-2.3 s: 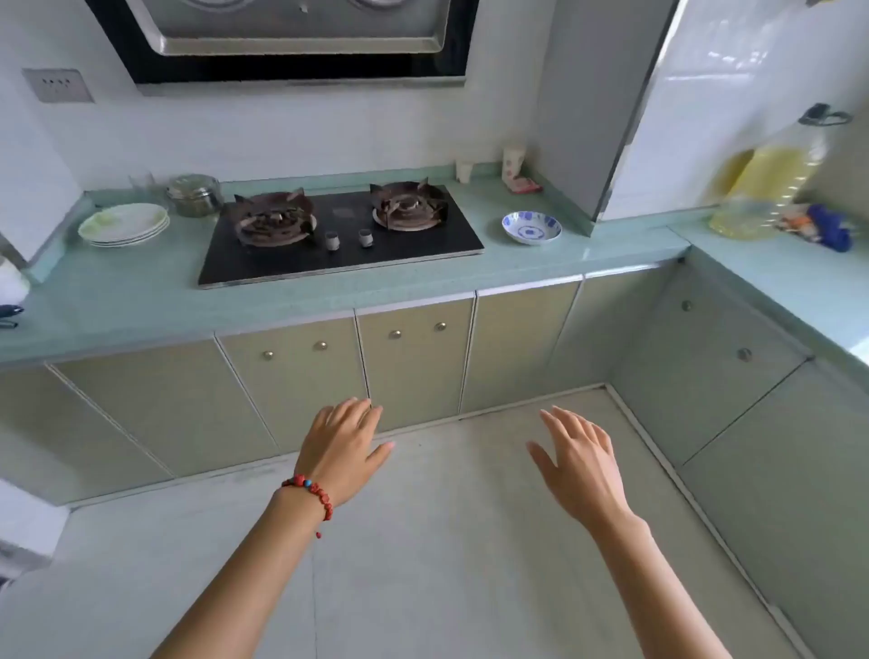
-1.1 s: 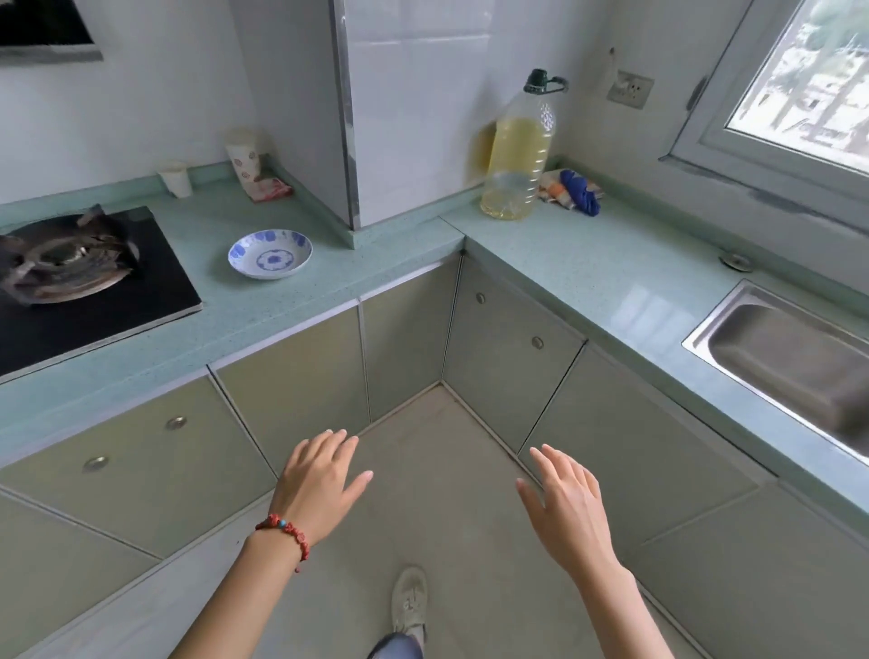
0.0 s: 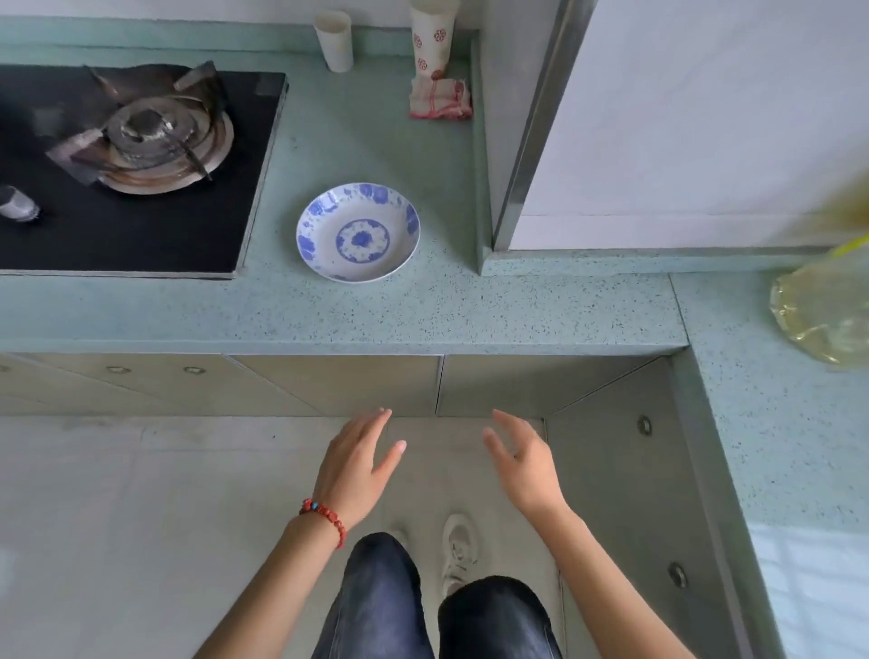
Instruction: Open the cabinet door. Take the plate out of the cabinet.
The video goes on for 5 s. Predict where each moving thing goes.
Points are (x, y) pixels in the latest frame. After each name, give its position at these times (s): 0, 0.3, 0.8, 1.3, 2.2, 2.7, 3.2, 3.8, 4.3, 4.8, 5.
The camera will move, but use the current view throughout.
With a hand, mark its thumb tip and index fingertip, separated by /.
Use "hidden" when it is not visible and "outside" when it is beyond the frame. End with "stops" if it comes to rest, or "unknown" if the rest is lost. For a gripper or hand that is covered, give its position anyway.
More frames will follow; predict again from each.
olive cabinet door with silver trim: (356, 383) (356, 383) (347, 386) (332, 402) (305, 421) (290, 427) (269, 427) (226, 451) stops
olive cabinet door with silver trim: (527, 383) (527, 383) (538, 388) (568, 406) (587, 435) (599, 447) (607, 450) (624, 448) stops
left hand: (399, 440)/(387, 408) (415, 380)/(413, 369) (428, 361)/(425, 350) (413, 425)/(409, 426) (337, 531)/(334, 537) (261, 578)/(258, 576) (203, 634)/(194, 606) (348, 594)/(329, 556) (381, 491)/(365, 464) (378, 420)/(369, 402) (379, 397)/(372, 383)
right hand: (485, 429)/(489, 410) (472, 374)/(469, 368) (464, 361)/(462, 352) (474, 420)/(479, 434) (576, 548)/(582, 566) (631, 586)/(633, 575) (621, 623)/(617, 619) (495, 575)/(507, 541) (478, 473)/(487, 453) (448, 414)/(457, 399) (441, 396)/(448, 382)

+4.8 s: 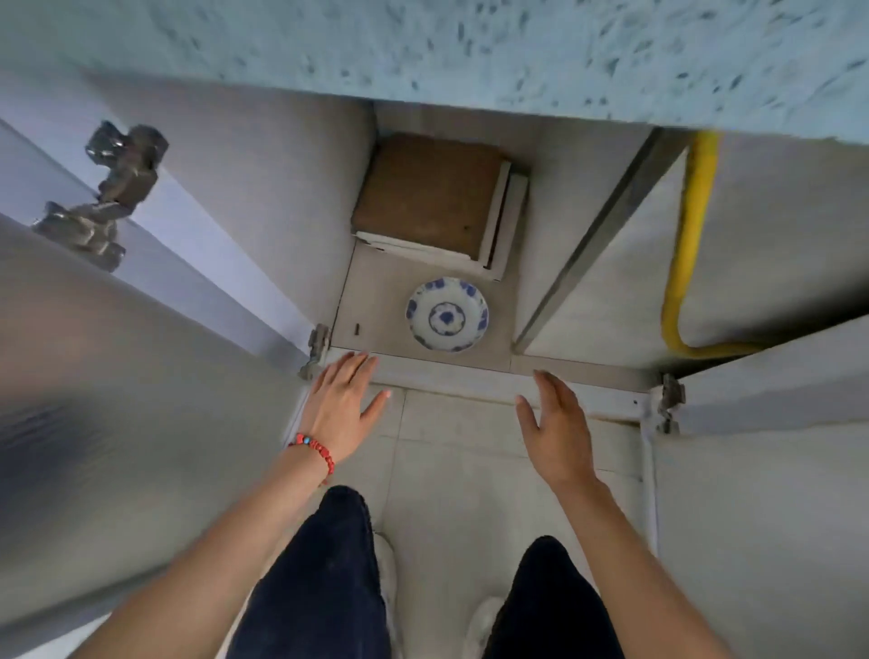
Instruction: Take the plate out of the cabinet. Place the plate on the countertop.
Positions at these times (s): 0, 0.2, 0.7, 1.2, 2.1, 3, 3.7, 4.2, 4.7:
blue and white floral plate: (447, 314) (447, 314) (445, 320) (446, 319) (425, 375) (404, 588) hidden hidden hidden
left hand: (384, 391)/(372, 357) (394, 354)/(385, 329) (415, 321)/(411, 305) (408, 317)/(415, 313) (375, 376)/(376, 364) (204, 600)/(202, 546) unknown
right hand: (520, 400)/(537, 376) (502, 367)/(515, 345) (473, 328)/(483, 312) (484, 319)/(478, 323) (474, 373)/(472, 366) (605, 513)/(568, 475) unknown

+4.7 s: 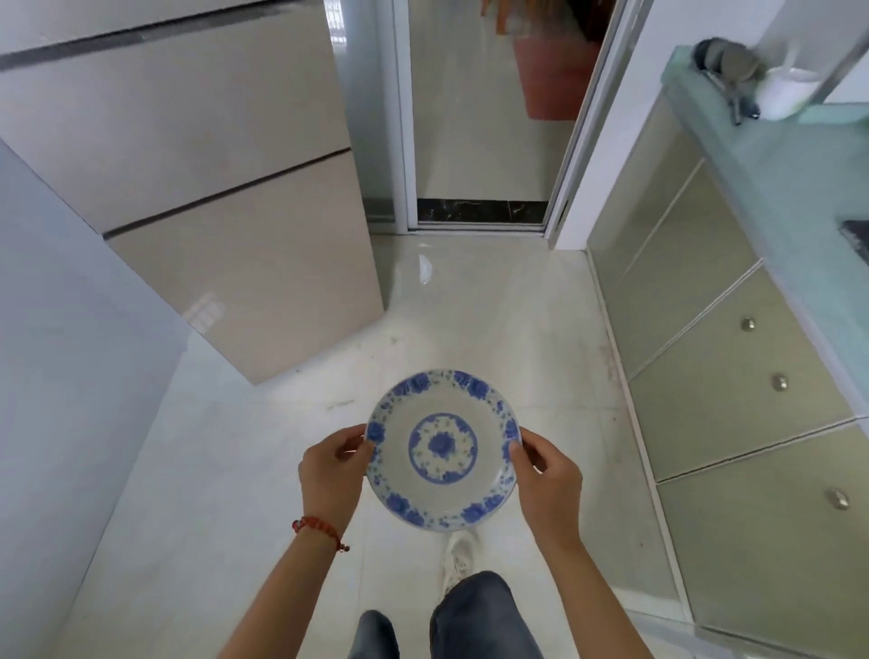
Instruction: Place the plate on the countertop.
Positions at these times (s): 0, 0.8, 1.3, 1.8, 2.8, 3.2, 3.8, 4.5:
blue and white floral plate: (443, 450) (478, 217) (532, 158) (627, 145) (763, 155) (799, 164) (816, 175) (847, 172)
left hand: (370, 438)/(374, 428) (430, 203)/(433, 200) (491, 144)/(495, 143) (601, 124)/(601, 127) (746, 132)/(753, 132) (775, 143)/(780, 143) (798, 150)/(803, 151) (824, 149)/(830, 149)
right hand: (512, 440)/(505, 425) (527, 216)/(525, 213) (576, 159)/(573, 155) (663, 166)/(667, 147) (792, 179)/(796, 170) (830, 187)/(830, 175) (848, 197)/(853, 201) outside

